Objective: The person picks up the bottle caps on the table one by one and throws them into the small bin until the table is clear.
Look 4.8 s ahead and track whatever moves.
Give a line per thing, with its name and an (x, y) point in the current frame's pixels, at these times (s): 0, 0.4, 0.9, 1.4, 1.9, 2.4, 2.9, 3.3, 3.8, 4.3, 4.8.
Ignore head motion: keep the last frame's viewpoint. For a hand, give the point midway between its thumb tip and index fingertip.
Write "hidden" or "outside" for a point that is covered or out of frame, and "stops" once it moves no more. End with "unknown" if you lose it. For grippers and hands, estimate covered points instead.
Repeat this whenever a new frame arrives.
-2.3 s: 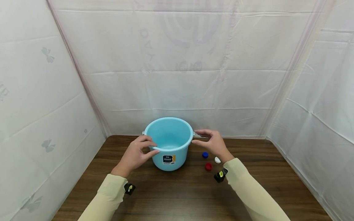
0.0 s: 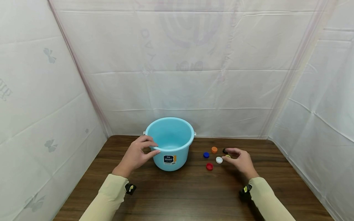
yellow bottle cap: (228, 157) (228, 157) (228, 157) (228, 157) (227, 158) (228, 158) (228, 158) (228, 157) (227, 155) (226, 152) (222, 150)

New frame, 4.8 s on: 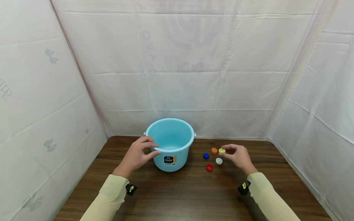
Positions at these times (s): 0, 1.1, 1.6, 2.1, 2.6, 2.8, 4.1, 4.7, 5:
yellow bottle cap: (222, 150) (214, 145) (211, 142) (208, 139) (205, 137) (202, 135) (194, 132) (189, 131) (188, 130)
right hand: (216, 152) (208, 146) (205, 144) (203, 141) (199, 138) (197, 137) (188, 133) (184, 133) (182, 132)

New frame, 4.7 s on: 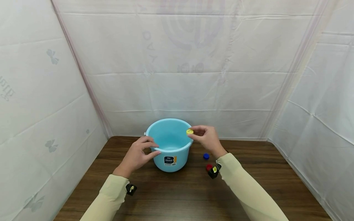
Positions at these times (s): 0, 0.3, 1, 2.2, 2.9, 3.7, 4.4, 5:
right hand: (184, 133) (182, 132) (178, 132) (181, 130) (190, 130) (200, 137) (208, 146) (212, 152)

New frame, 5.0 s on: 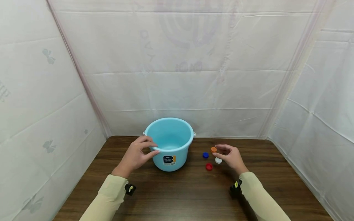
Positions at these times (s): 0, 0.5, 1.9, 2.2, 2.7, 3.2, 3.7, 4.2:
right hand: (211, 151) (212, 154) (213, 160) (213, 161) (213, 161) (213, 161) (212, 158) (212, 155)

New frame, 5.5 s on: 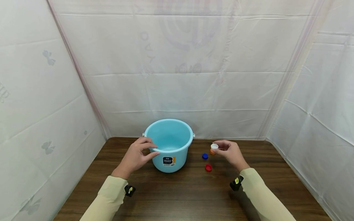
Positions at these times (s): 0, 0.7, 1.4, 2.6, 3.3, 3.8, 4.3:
white bottle cap: (215, 147) (211, 142) (208, 138) (199, 132) (192, 131) (187, 131) (184, 130)
right hand: (209, 148) (205, 143) (202, 139) (194, 133) (186, 132) (181, 132) (178, 131)

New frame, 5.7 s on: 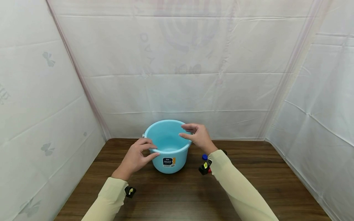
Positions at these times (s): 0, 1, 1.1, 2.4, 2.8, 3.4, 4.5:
right hand: (176, 131) (185, 132) (187, 133) (208, 139) (213, 142) (216, 146) (220, 151)

